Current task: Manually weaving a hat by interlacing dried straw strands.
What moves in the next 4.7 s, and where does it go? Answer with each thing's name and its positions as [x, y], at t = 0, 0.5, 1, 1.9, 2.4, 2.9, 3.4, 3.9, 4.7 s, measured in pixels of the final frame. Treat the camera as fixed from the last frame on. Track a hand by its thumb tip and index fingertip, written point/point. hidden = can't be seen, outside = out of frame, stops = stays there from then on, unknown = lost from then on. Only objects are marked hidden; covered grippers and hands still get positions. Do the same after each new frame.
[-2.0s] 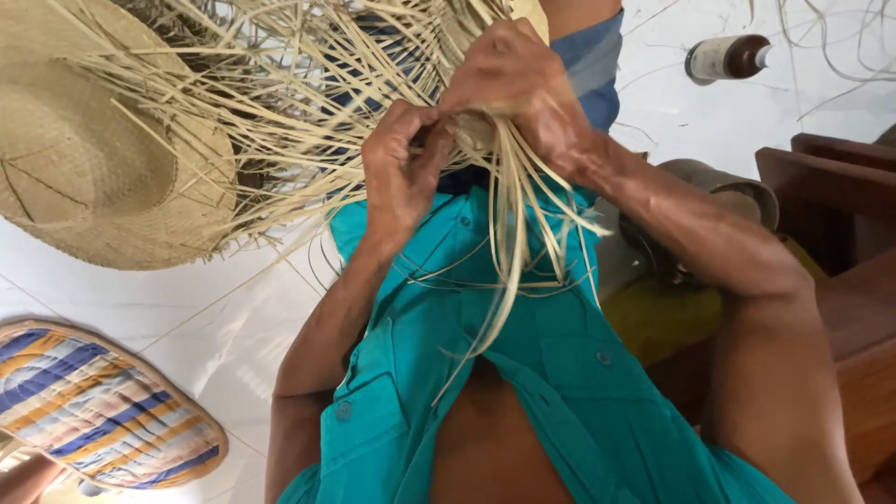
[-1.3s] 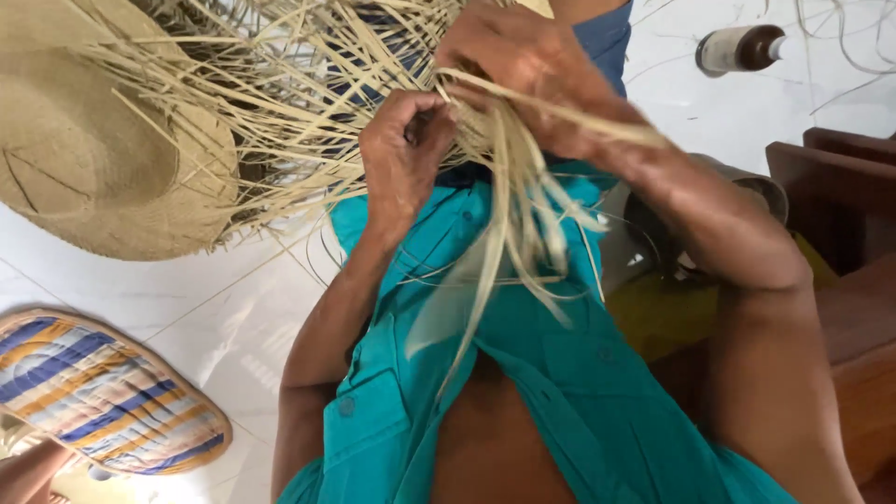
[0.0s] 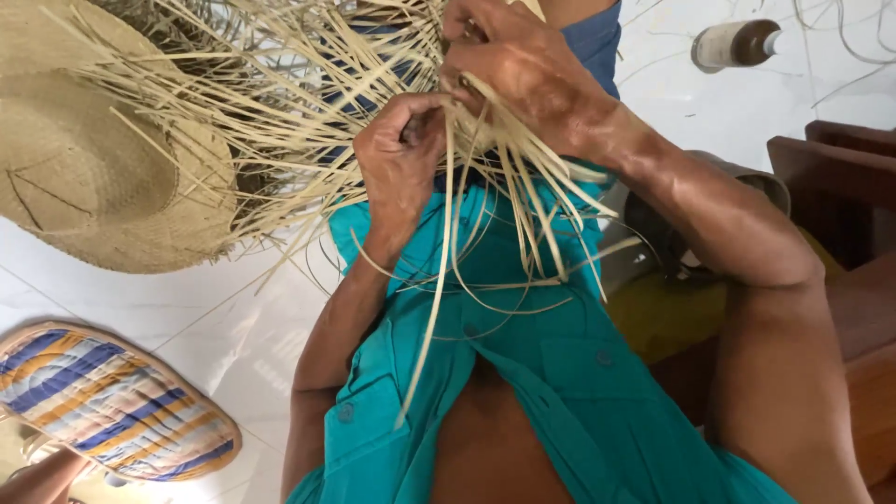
partly woven straw hat with loose strands: [438, 67] [461, 62] [437, 69] [445, 69] [463, 62] [452, 66] [461, 62] [453, 62] [459, 58]
left hand: [454, 118]/[450, 102] [440, 125]/[445, 98] [457, 123]/[451, 105] [467, 115]/[463, 110] [462, 128]/[463, 107] [481, 130]/[468, 105] [465, 119]/[469, 107] [481, 124]/[473, 116] [491, 118]/[477, 106]
right hand: [443, 94]/[467, 87] [466, 121]/[465, 97] [450, 91]/[459, 85] [459, 84]/[461, 75] [483, 124]/[456, 112] [472, 101]/[472, 88] [503, 113]/[467, 106] [473, 105]/[475, 87] [480, 101]/[485, 90]

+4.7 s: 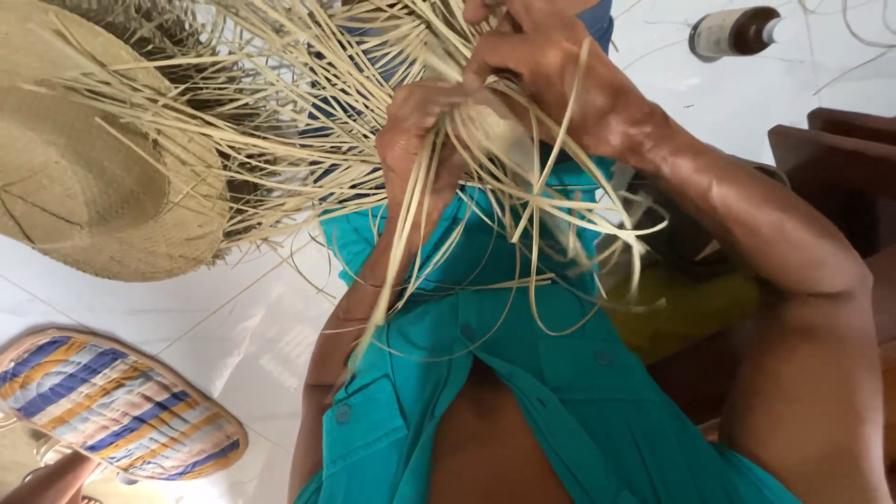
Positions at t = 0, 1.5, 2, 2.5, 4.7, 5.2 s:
left hand: [481, 118]/[466, 106] [468, 103]/[477, 86] [480, 103]/[477, 77] [481, 99]/[476, 93] unknown
right hand: [468, 102]/[473, 90] [498, 120]/[482, 105] [477, 74]/[474, 52] [498, 97]/[495, 89] [541, 217]/[525, 222] [459, 96]/outside

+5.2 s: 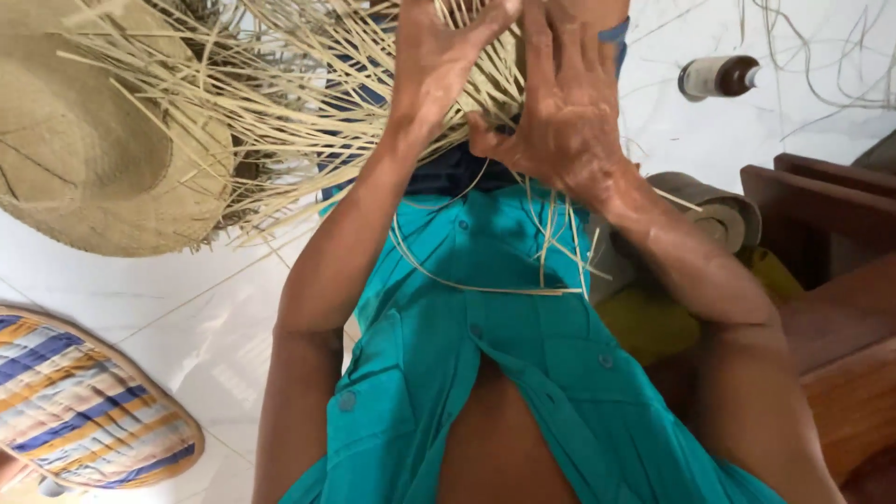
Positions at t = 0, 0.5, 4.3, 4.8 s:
partly woven straw hat with loose strands: [483, 67] [473, 76] [504, 75] [498, 70]
left hand: [513, 7]/outside [492, 7]/outside [517, 20]/[490, 3] [485, 14]/[491, 8]
right hand: [475, 105]/outside [496, 133]/[503, 30] [541, 27]/[555, 48] [407, 206]/[403, 205]

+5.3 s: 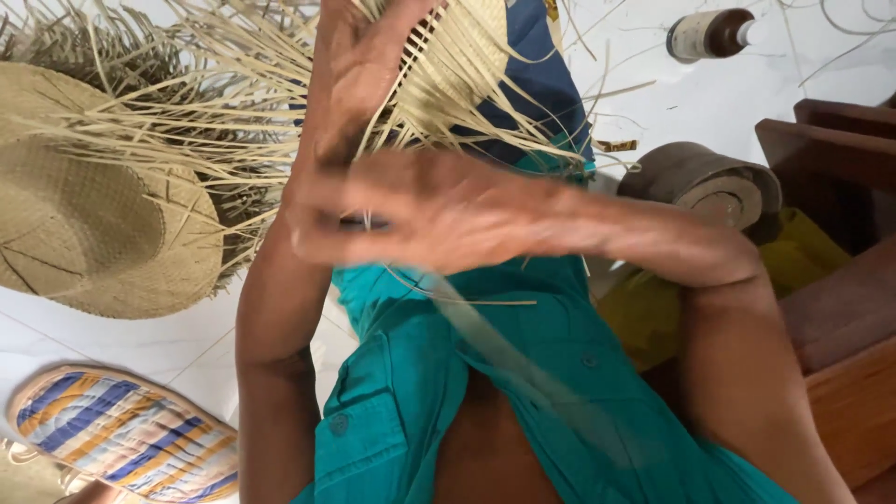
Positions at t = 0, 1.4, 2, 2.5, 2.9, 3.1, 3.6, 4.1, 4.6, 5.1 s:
partly woven straw hat with loose strands: [441, 67] [456, 57] [457, 68] [460, 71] [461, 71] [455, 63] [437, 61] [433, 30] [433, 37] [417, 35]
left hand: [388, 4]/[367, 44] [447, 8]/[445, 12] [462, 21]/[441, 7] [459, 32]/[443, 11] [465, 20]/[444, 0] [433, 73]/[427, 24] [392, 111]/[394, 101] [401, 114]/[404, 112] [412, 98]/[412, 97] [417, 86]/[419, 81]
right hand: [379, 228]/[322, 209] [438, 134]/[409, 142] [404, 191]/[403, 187] [392, 198]/[390, 192] [392, 197]/[389, 191] [406, 188]/[398, 186] [404, 195]/[382, 184] [456, 175]/[406, 155] [486, 109]/[447, 30] [433, 62]/[433, 49]

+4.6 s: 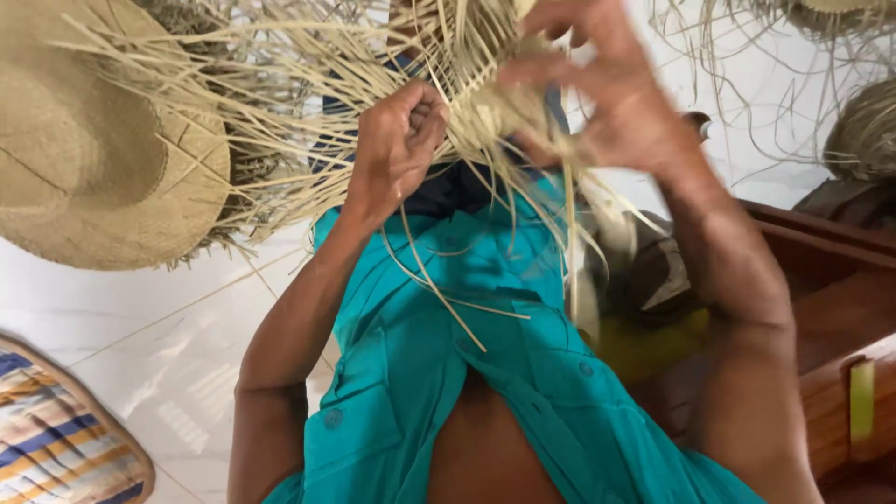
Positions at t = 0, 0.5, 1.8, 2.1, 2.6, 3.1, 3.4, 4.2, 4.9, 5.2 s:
partly woven straw hat with loose strands: [476, 77] [466, 72] [464, 84] [460, 79] [457, 75] [459, 76] [458, 73] [456, 67] [457, 66] [462, 62]
left hand: [445, 122]/[446, 121] [460, 111]/[463, 108] [447, 120]/[447, 100] [438, 107]/[445, 98] [443, 113]/[434, 120] [446, 116]/[446, 109] [439, 114]/[439, 114] [439, 115]/[442, 104] [451, 130]/[454, 101] [439, 122]/[445, 104]
right hand: [512, 143]/[500, 72] [469, 97]/[472, 86] [473, 66]/[465, 62] [460, 107]/[463, 93] [456, 93]/[461, 92] [465, 97]/[465, 97] [464, 122]/[467, 120] [456, 120]/[460, 102] [465, 103]/[468, 74] [470, 115]/[475, 76]

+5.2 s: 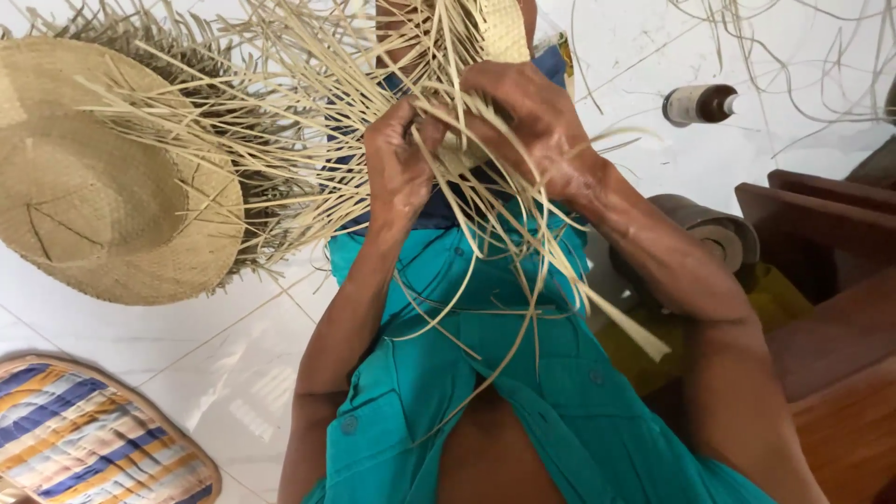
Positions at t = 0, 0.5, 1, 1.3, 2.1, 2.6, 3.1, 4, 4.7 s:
left hand: [437, 129]/[441, 110] [461, 125]/[462, 115] [446, 123]/[452, 117] [462, 132]/[465, 112] [470, 148]/[472, 114] [463, 117]/[471, 123] [478, 127]/[473, 117] [470, 131]/[466, 112] [469, 125]/[475, 120]
right hand: [462, 122]/[462, 82] [461, 107]/[465, 95] [445, 87]/[449, 71] [468, 106]/[470, 47] [461, 114]/[477, 62] [472, 136]/[466, 127] [449, 98]/[472, 80] [478, 102]/[478, 103] [506, 136]/[489, 125]

